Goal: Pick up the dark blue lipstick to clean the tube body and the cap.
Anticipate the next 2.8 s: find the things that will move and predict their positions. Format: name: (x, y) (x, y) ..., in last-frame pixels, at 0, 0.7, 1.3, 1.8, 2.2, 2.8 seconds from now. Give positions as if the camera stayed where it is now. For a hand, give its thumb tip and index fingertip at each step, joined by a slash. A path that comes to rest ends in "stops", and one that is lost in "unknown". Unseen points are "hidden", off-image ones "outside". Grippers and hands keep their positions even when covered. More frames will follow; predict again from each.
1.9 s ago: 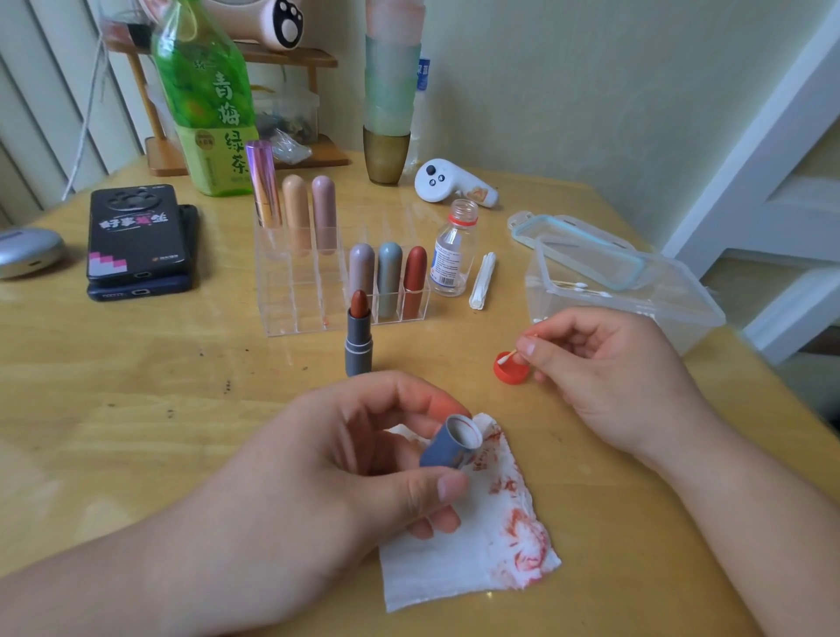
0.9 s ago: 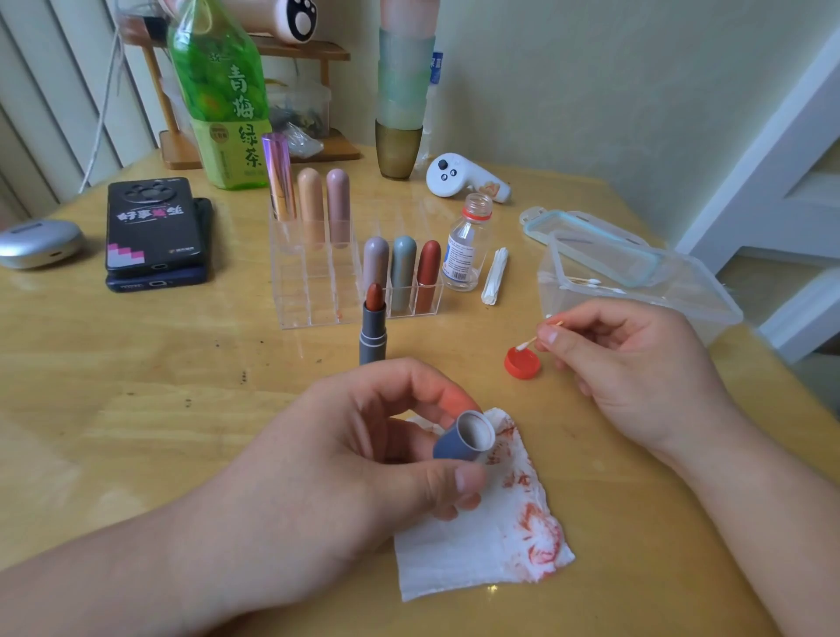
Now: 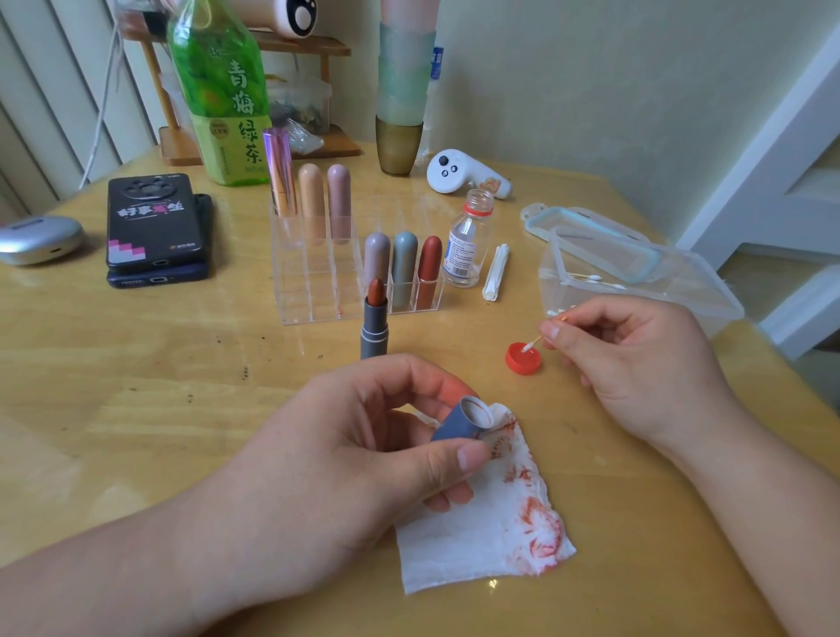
dark blue lipstick cap: (463, 422) (462, 421) (459, 398) (460, 409) stops
wooden cotton swab: (539, 338) (541, 329) (521, 375) (514, 382) (512, 388) (507, 403)
left hand: (483, 463)/(477, 427) (483, 461)/(475, 422) (462, 418)/(487, 403) (465, 427)/(499, 414) (475, 439)/(495, 409) (472, 436)/(493, 403)
right hand: (540, 324)/(549, 334) (549, 323)/(547, 323) (536, 370)/(540, 371) (525, 379)/(517, 371) (524, 390)/(519, 381) (523, 390)/(515, 387)

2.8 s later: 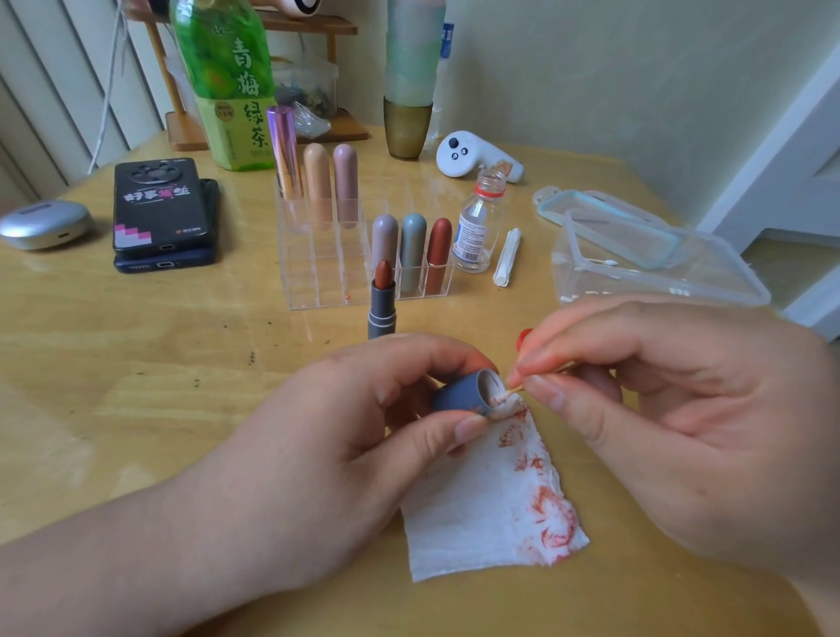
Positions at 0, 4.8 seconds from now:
dark blue lipstick cap: (469, 394) (442, 410)
left hand: (483, 421)/(504, 388) (509, 435)/(500, 399)

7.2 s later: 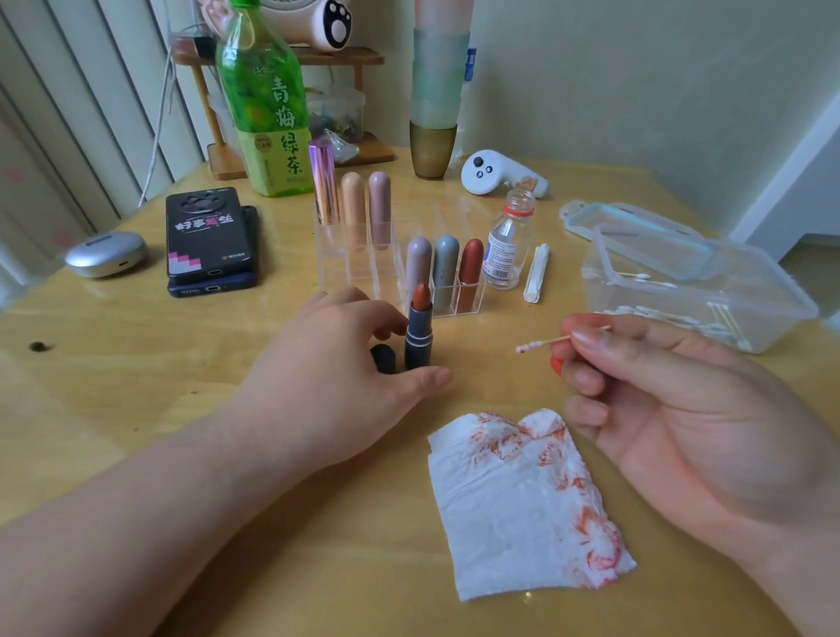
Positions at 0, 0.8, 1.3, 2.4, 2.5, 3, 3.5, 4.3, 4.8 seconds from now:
dark blue lipstick tube with red tip: (419, 332) (504, 334) (515, 345) (511, 339) (520, 341) (519, 344) (512, 345) (530, 345) (519, 354)
wooden cotton swab: (554, 340) (590, 343) (545, 364) (547, 357) (554, 355) (554, 353) (546, 358) stops
left hand: (455, 369)/(414, 338) (538, 440)/(533, 413) (542, 427)/(548, 410) (538, 415)/(532, 396) (534, 410)/(545, 395) (537, 414)/(555, 406) (553, 443)/(529, 391) (547, 420)/(568, 410) (542, 420)/(559, 411)
right hand: (588, 355)/(561, 337) (660, 387)/(645, 376) (562, 360)/(568, 369) (581, 363)/(581, 374) (585, 360)/(597, 376) (586, 359)/(595, 368) (578, 361)/(582, 379) (585, 358)/(602, 375) (590, 364)/(603, 382)

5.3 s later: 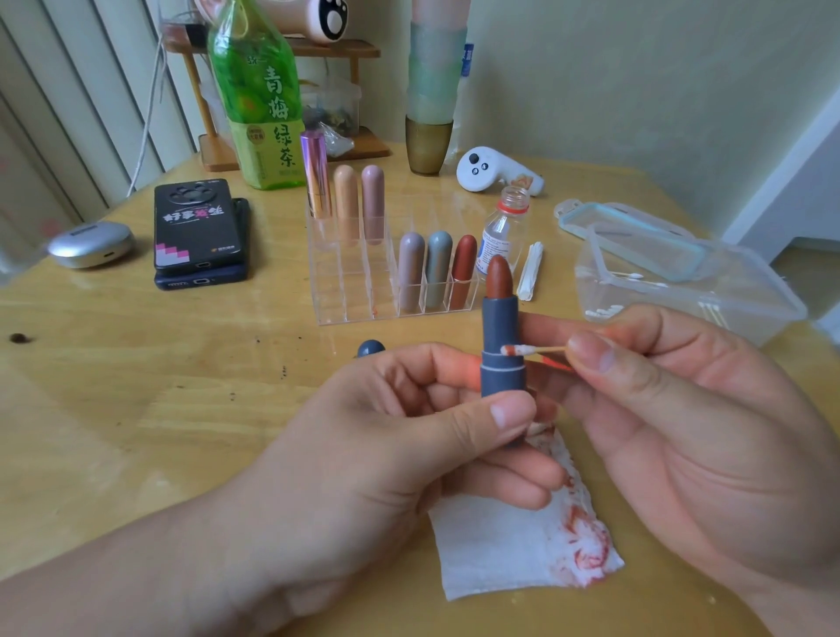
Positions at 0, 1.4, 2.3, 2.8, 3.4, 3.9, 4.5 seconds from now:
dark blue lipstick tube with red tip: (501, 343) (467, 299) (482, 331) (481, 332) (489, 346) (482, 334) (480, 326)
wooden cotton swab: (541, 349) hidden (585, 366) (574, 363) hidden hidden hidden
stained white tissue: (522, 536) (522, 536) (522, 536) (522, 536) (513, 523) (562, 450) (588, 398)
left hand: (533, 425)/(535, 405) (495, 381)/(483, 352) (510, 406)/(487, 377) (510, 408)/(492, 380) (527, 408)/(495, 375) (517, 428)/(485, 381) (532, 400)/(490, 377)
right hand: (577, 361)/(590, 370) (623, 329)/(639, 326) (586, 379)/(607, 375) (570, 375)/(599, 358) (508, 457)/(489, 407) (544, 383)/(477, 377) (574, 372)/(567, 340)

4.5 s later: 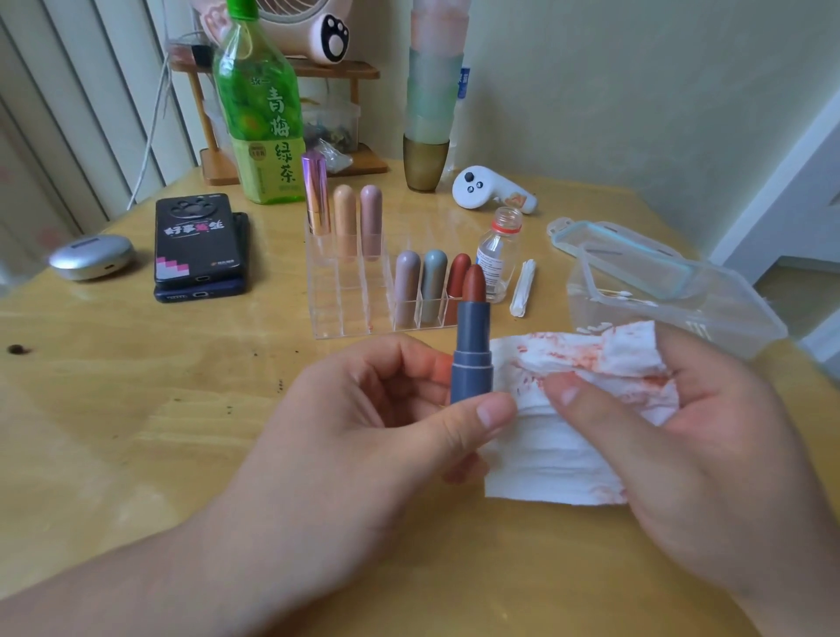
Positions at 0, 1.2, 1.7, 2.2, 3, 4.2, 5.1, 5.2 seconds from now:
dark blue lipstick tube with red tip: (472, 345) hidden hidden hidden hidden (486, 381) (522, 385) (520, 393)
stained white tissue: (571, 418) hidden hidden hidden hidden (497, 435) (543, 440) (534, 428)

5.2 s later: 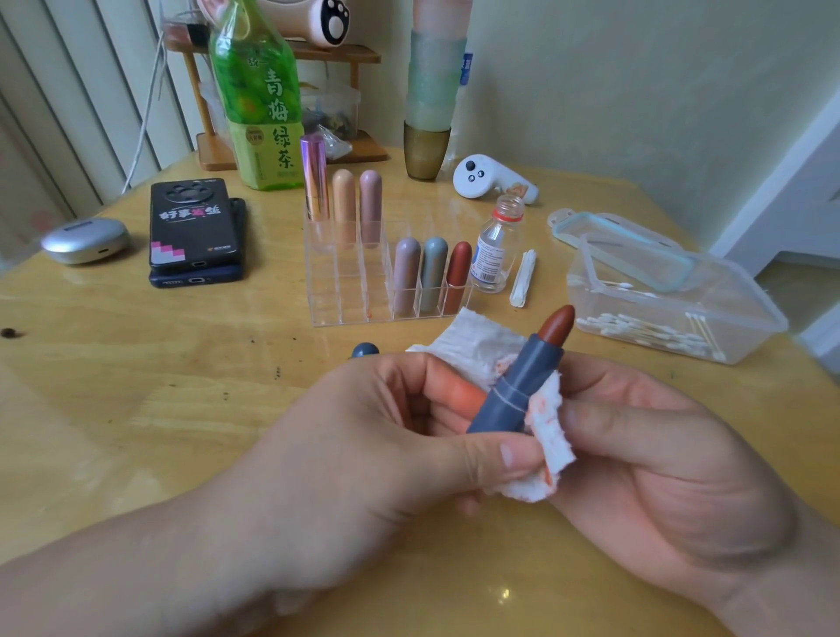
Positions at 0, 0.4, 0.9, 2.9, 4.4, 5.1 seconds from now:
dark blue lipstick cap: (365, 351) (365, 351) (365, 351) (355, 359) (452, 368) (484, 348)
dark blue lipstick tube with red tip: (521, 380) (522, 388) (532, 384) (450, 478) stops
stained white tissue: (535, 414) (549, 410) (553, 412) (563, 400) (623, 341) (583, 405)
left hand: (544, 473)/(511, 446) (529, 455)/(556, 490) (532, 454)/(542, 477) (388, 360)/(372, 352) (450, 355)/(461, 364) (482, 335)/(492, 355)
right hand: (518, 392)/(462, 396) (528, 389)/(479, 393) (551, 399)/(485, 397) (635, 350)/(563, 329) (652, 290)/(642, 285) (545, 369)/(555, 346)

